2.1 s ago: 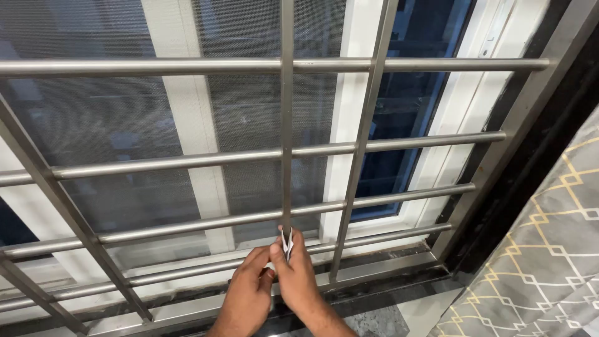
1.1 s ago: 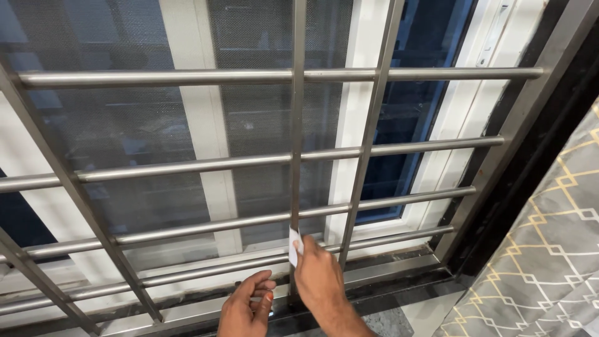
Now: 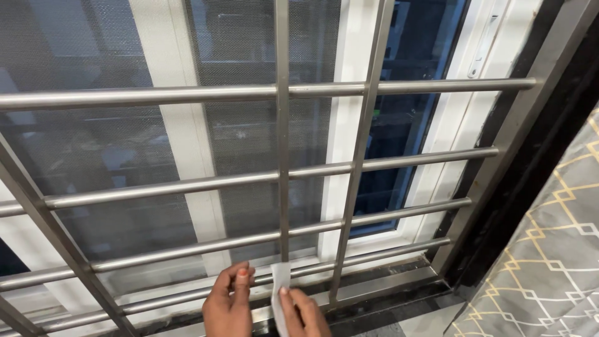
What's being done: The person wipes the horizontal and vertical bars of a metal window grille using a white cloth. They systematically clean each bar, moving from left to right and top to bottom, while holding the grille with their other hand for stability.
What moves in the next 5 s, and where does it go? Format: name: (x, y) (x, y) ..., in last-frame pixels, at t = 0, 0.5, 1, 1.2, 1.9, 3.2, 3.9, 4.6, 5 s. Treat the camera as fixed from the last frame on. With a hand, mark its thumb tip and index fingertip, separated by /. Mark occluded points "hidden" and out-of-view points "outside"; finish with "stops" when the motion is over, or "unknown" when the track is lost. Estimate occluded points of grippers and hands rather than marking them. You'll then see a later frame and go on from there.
white cloth: (280, 290) (257, 294) (258, 235) (258, 238) hidden (261, 240) (207, 253) (181, 260) (182, 260)
left hand: (245, 270)/(246, 266) (245, 290)/(244, 283) (249, 254)/(242, 232) (266, 266)/(272, 234) (259, 257)/(254, 243) (250, 257)/(255, 230) (208, 264)/(212, 241) (162, 278)/(174, 249) (167, 274)/(177, 246)
right hand: (288, 308)/(281, 290) (253, 319)/(251, 305) (272, 278)/(256, 251) (278, 291)/(271, 256) (270, 267)/(296, 229) (254, 262)/(279, 218) (262, 261)/(284, 219) stops

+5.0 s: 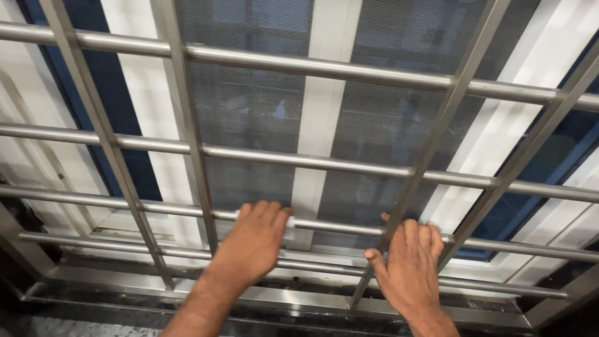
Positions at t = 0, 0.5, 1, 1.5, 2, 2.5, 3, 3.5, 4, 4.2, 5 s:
white cloth: (288, 224) (271, 222) (285, 223) (343, 228) (360, 230) (311, 221) (352, 237) (357, 227) (399, 264) (419, 289) (425, 233)
left hand: (275, 232)/(285, 210) (257, 227)/(267, 213) (272, 230)/(281, 215) (357, 243)/(357, 227) (349, 240)/(352, 222) (325, 234)/(331, 213) (343, 229)/(352, 209) (349, 224)/(351, 207) (405, 285)/(406, 265) (431, 302)/(422, 285) (402, 264)/(409, 238)
right hand: (360, 248)/(388, 215) (361, 250)/(387, 216) (358, 253)/(384, 216) (363, 256)/(384, 218) (364, 258)/(381, 218) (366, 257)/(382, 219) (363, 258)/(389, 218) (365, 271)/(394, 239) (390, 290)/(423, 260) (403, 301)/(422, 273) (425, 246)/(441, 237)

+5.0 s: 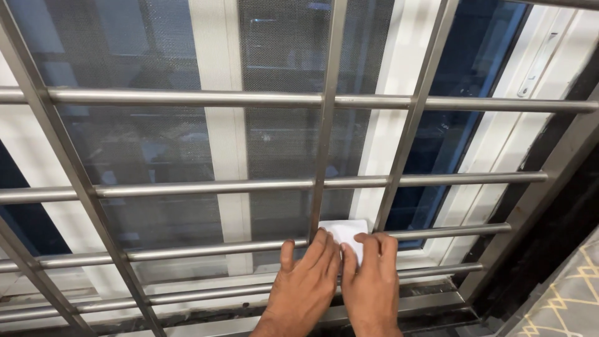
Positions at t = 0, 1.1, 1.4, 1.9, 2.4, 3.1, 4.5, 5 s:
white cloth: (344, 236) (319, 243) (322, 241) (319, 246) (321, 247) (324, 249) (353, 294) (445, 276)
left hand: (328, 271)/(332, 244) (315, 224)/(311, 226) (319, 222)/(315, 223) (319, 221)/(313, 221) (318, 221)/(313, 221) (319, 221)/(314, 219) (354, 310)/(345, 278) (313, 261)/(299, 235)
right hand: (346, 249)/(359, 237) (328, 253)/(324, 230) (329, 255)/(333, 255) (325, 254)/(323, 224) (333, 262)/(328, 254) (338, 251)/(328, 232) (368, 299)/(347, 287) (458, 276)/(453, 256)

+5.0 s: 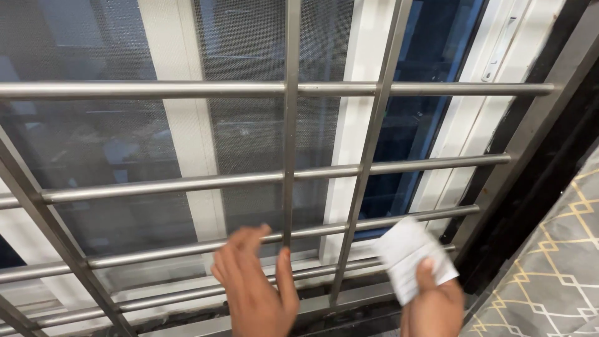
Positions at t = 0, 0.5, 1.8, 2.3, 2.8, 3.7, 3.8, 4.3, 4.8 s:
white cloth: (415, 258) (362, 232) (378, 226) (373, 229) (371, 231) (348, 227) (353, 226) (364, 226) (431, 213)
left hand: (285, 254)/(269, 229) (298, 201)/(280, 200) (314, 212)/(283, 201) (310, 221)/(280, 201) (309, 222)/(280, 200) (305, 224)/(278, 202) (305, 224)/(278, 203) (305, 224)/(276, 203) (304, 225)/(273, 204)
right hand: (426, 258)/(422, 240) (376, 244)/(354, 215) (372, 231)/(376, 210) (371, 239)/(370, 212) (374, 226)/(362, 211) (352, 231)/(345, 216) (360, 225)/(349, 215) (366, 230)/(365, 210) (437, 217)/(432, 204)

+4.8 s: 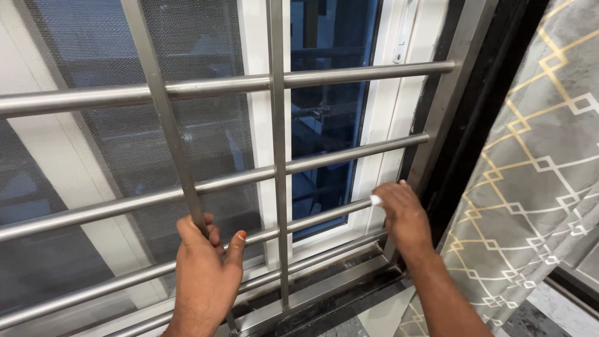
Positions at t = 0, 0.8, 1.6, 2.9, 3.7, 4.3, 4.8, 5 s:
white cloth: (376, 199) (359, 208) (368, 212) (334, 225) (310, 207) (295, 209) (294, 202) (293, 210)
right hand: (383, 202)/(376, 190) (360, 213)/(355, 196) (359, 224)/(366, 192) (327, 236)/(331, 205) (320, 215)/(319, 201) (305, 188)/(279, 188) (300, 180)/(276, 183) (294, 197)/(275, 203)

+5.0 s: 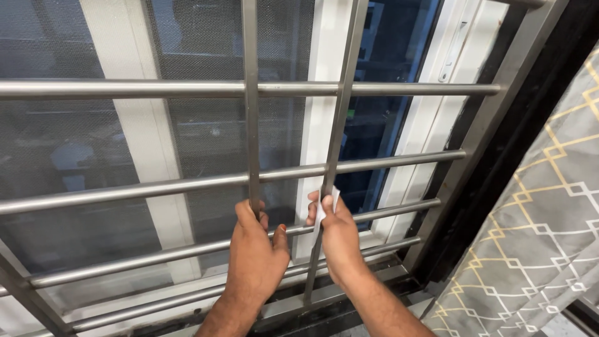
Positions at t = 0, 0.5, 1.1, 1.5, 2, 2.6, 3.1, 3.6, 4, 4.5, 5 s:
white cloth: (326, 208) (325, 204) (327, 188) (319, 188) (336, 189) (386, 144) (345, 180) (335, 181) (338, 178) (327, 174) (324, 173)
left hand: (280, 229)/(258, 202) (279, 225)/(257, 202) (279, 228)/(256, 204) (278, 229)/(257, 204) (277, 229)/(255, 206) (274, 230)/(253, 203) (273, 235)/(252, 209) (272, 229)/(251, 205) (271, 228)/(248, 202) stops
right hand: (328, 195)/(308, 200) (331, 194)/(309, 193) (338, 174)/(312, 181) (338, 170)/(315, 183) (353, 182)/(336, 184) (400, 156)/(422, 113) (371, 184)/(331, 158) (346, 188)/(330, 151) (332, 209)/(329, 153) (324, 182)/(322, 165) (319, 187)/(320, 158)

